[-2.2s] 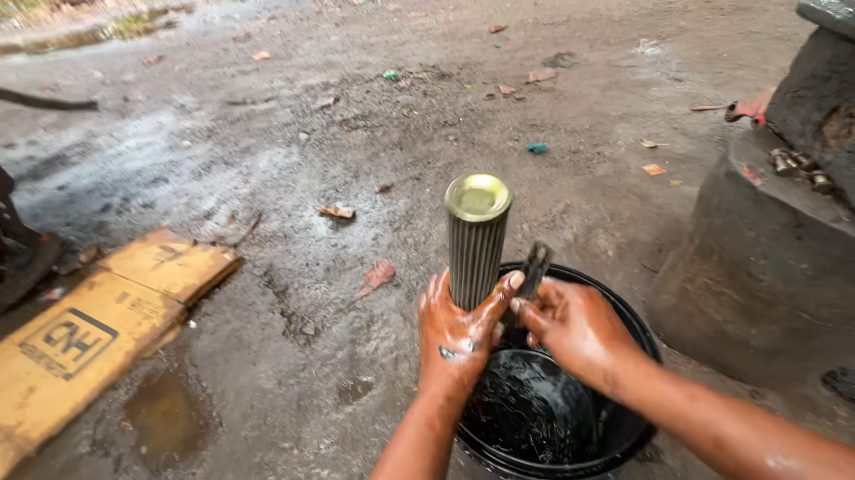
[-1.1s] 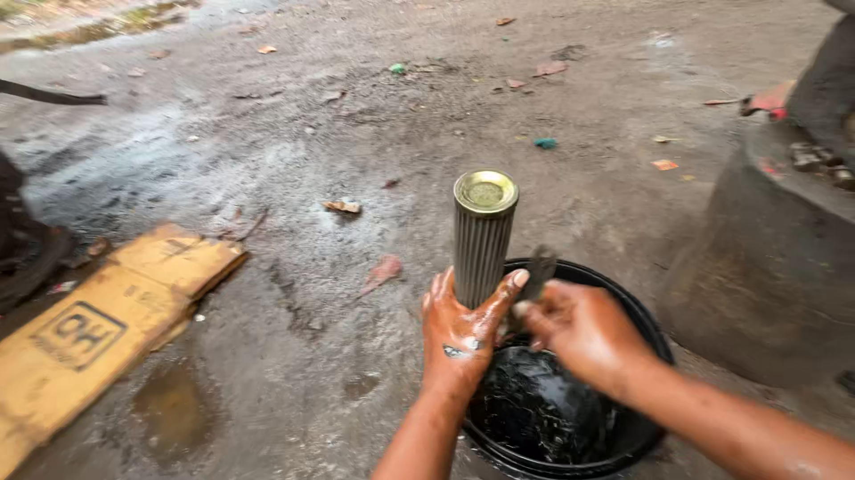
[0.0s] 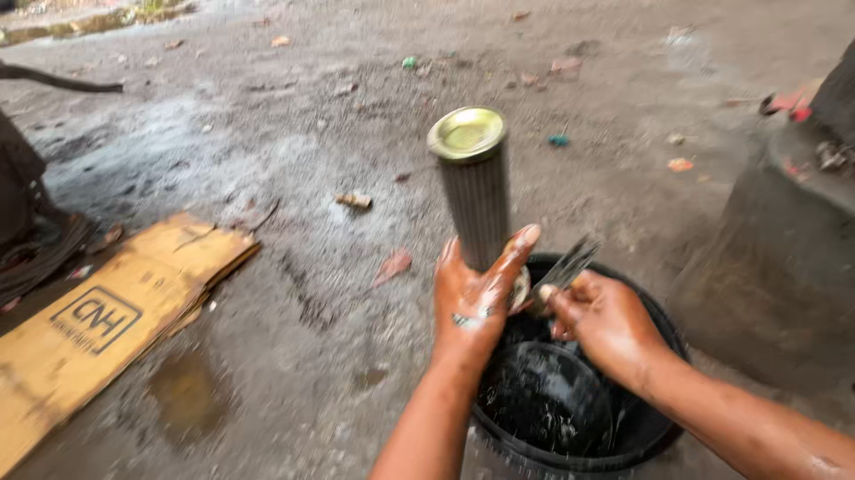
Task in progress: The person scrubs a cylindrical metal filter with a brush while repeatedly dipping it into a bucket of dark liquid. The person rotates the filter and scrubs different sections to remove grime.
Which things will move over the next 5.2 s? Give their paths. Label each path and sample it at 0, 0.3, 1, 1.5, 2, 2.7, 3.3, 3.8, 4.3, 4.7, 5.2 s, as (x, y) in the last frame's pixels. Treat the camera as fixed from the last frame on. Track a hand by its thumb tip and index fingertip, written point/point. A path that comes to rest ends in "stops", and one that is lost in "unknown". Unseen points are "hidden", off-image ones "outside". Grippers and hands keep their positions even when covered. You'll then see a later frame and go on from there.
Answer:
pleated cylindrical metal filter: (480, 207) (463, 242) (516, 264) (493, 249) (452, 251) (470, 330) (480, 343) (484, 334) (476, 330) (472, 325) (478, 342)
flat metal scraper blade: (562, 272) (565, 264) (555, 287) (547, 304) (535, 299) (529, 302) (536, 335) (527, 324) (507, 347) (513, 324) (515, 330)
left hand: (525, 247)/(498, 264) (516, 261)/(495, 275) (562, 300)/(523, 291) (541, 283)/(516, 292) (506, 262)/(495, 281) (506, 355)/(482, 333) (512, 367)/(485, 342) (511, 365)/(481, 345) (505, 366)/(483, 344) (500, 361)/(478, 354) (503, 361)/(484, 350)
right hand: (545, 302)/(548, 316) (561, 289)/(543, 290) (533, 309)/(523, 290) (546, 314)/(538, 326) (525, 309)/(536, 334) (538, 319)/(523, 337) (527, 353)/(528, 357) (518, 349)/(534, 357) (505, 368)/(510, 358) (514, 354)/(515, 355) (518, 354)/(523, 347)

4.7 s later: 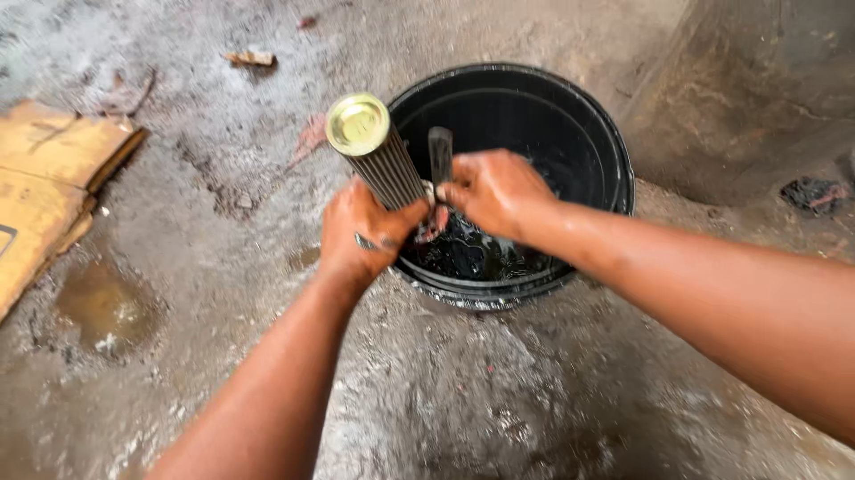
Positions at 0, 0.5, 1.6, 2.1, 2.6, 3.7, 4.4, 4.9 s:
pleated cylindrical metal filter: (389, 171) (396, 188) stops
flat metal scraper blade: (440, 163) (444, 169) (456, 174) (456, 162) (454, 164) (461, 163) (455, 180) (458, 159)
left hand: (425, 205)/(403, 203) (427, 204)/(407, 197) (426, 200)/(398, 188) (426, 204)/(397, 192) (427, 207)/(396, 193) (425, 206)/(397, 190) (427, 208)/(401, 190) (426, 207)/(403, 184)
right hand: (444, 196)/(447, 198) (449, 195)/(456, 187) (454, 196)/(470, 205) (452, 199)/(465, 210) (453, 194)/(472, 201) (456, 205)/(471, 207) (458, 207)/(458, 196) (457, 197)/(466, 197)

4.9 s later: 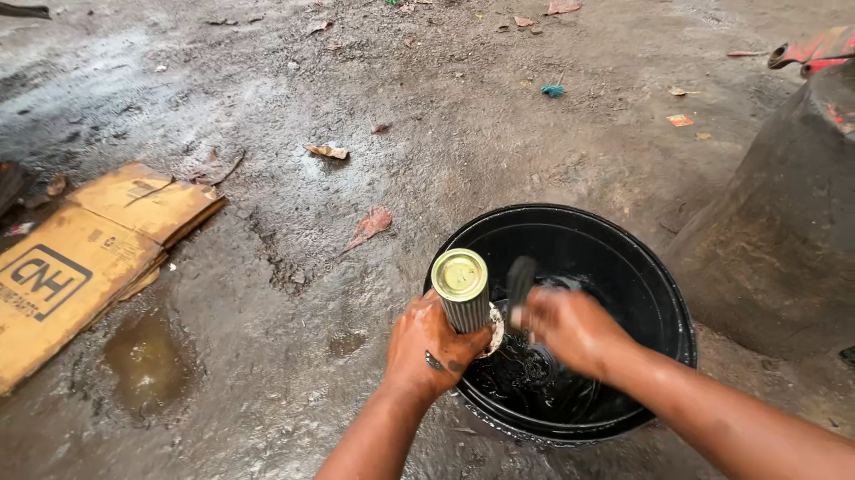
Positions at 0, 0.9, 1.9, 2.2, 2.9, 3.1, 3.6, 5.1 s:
pleated cylindrical metal filter: (468, 308) (472, 310) (472, 313) (470, 320) (467, 308) (469, 295) (492, 335) (489, 296)
flat metal scraper blade: (518, 288) (511, 286) (506, 304) (506, 297) (509, 298) (521, 295) (506, 268) (519, 285)
left hand: (490, 333)/(468, 305) (489, 336)/(468, 303) (490, 339)/(471, 303) (488, 339)/(473, 306) (492, 333)/(466, 305) (496, 328)/(468, 304) (504, 363)/(493, 317) (507, 324)/(483, 300)
right hand: (515, 324)/(521, 323) (502, 315)/(506, 316) (507, 322)/(515, 321) (503, 321)/(506, 319) (511, 338)/(510, 338) (519, 308)/(508, 313) (516, 298)/(506, 306) (509, 312)/(517, 319)

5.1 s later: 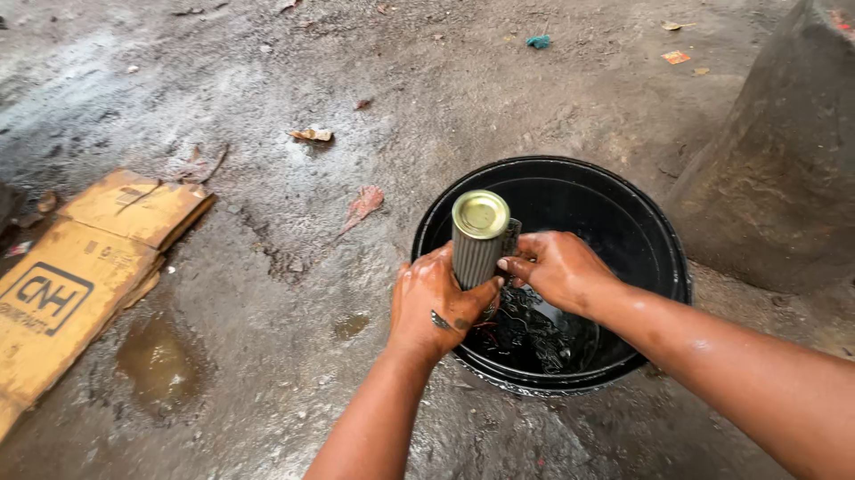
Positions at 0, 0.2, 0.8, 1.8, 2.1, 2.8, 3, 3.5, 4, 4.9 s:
flat metal scraper blade: (510, 243) (510, 244) (511, 247) (519, 252) (513, 260) (519, 255) (523, 236) (508, 244) (505, 257) (506, 261)
left hand: (498, 282)/(472, 261) (498, 279)/(474, 256) (493, 279)/(475, 250) (493, 277)/(468, 253) (491, 278)/(468, 251) (490, 269)/(465, 249) (496, 267)/(460, 246) (494, 270)/(460, 254) stops
right hand: (502, 271)/(512, 277) (506, 277)/(515, 281) (507, 272)/(519, 276) (509, 277)/(520, 284) (507, 281)/(519, 282) (512, 288)/(523, 294) (511, 266)/(518, 267) (499, 270)/(505, 270) (499, 270)/(521, 276) (500, 281)/(513, 293)

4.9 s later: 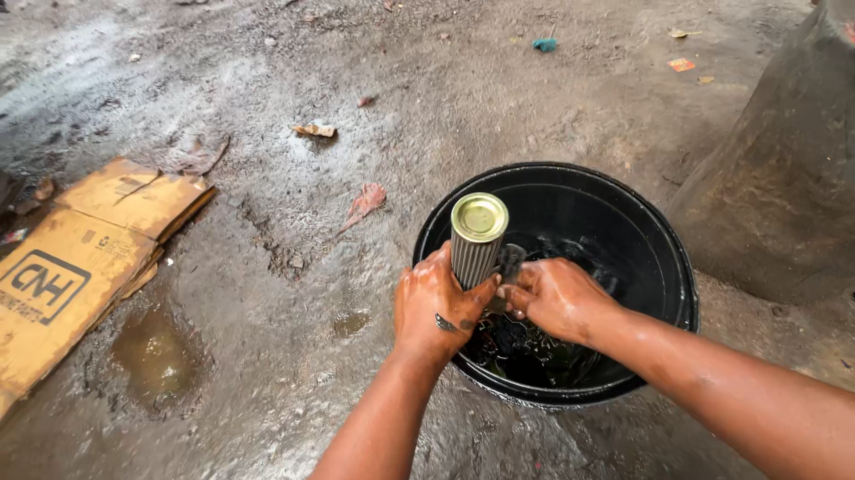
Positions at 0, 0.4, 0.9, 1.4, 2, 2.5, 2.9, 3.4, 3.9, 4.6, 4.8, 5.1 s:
pleated cylindrical metal filter: (474, 256) (475, 250) (476, 252) (478, 246) (477, 249) (477, 248) (478, 248) (475, 250) (474, 253) (461, 249) (447, 248) (449, 249)
flat metal scraper blade: (509, 267) (514, 261) (517, 263) (529, 261) (519, 261) (513, 280) (525, 260) (511, 270) (520, 262) (498, 267) (494, 260) (495, 259)
left hand: (495, 278)/(465, 259) (498, 277)/(463, 256) (497, 275)/(461, 258) (497, 271)/(462, 257) (498, 275)/(462, 257) (496, 274)/(461, 258) (498, 276)/(459, 259) (498, 275)/(464, 258) (496, 272)/(462, 254) (495, 280)/(456, 270) (485, 276)/(451, 270) (483, 275)/(446, 275)
right hand: (503, 287)/(515, 299) (510, 281)/(524, 295) (510, 286)/(522, 302) (515, 282)/(529, 295) (511, 287)/(525, 303) (503, 302)/(518, 316) (513, 282)/(524, 296) (507, 288)/(522, 303) (507, 286)/(527, 299) (496, 287)/(509, 286) stops

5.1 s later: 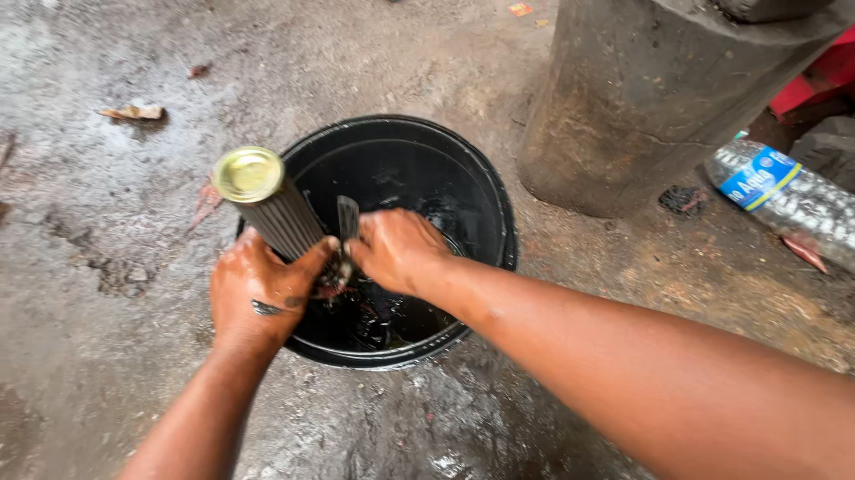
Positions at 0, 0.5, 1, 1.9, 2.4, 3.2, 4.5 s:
pleated cylindrical metal filter: (286, 223) (293, 218) (97, 34) (140, 98) (217, 115) (226, 124) (162, 112)
flat metal scraper blade: (347, 225) (348, 230) (334, 111) (288, 127) (305, 130) (322, 135) (333, 172)
left hand: (330, 246)/(292, 252) (332, 240)/(289, 243) (232, 91)/(199, 96) (227, 144)/(266, 183) (292, 155)/(288, 160) (297, 157)/(287, 168) (262, 135)/(261, 154)
right hand: (348, 249)/(364, 249) (350, 251)/(360, 247) (331, 135)/(316, 136) (285, 168)/(320, 184) (321, 179)/(331, 169) (324, 191)/(327, 181) (308, 194)/(333, 189)

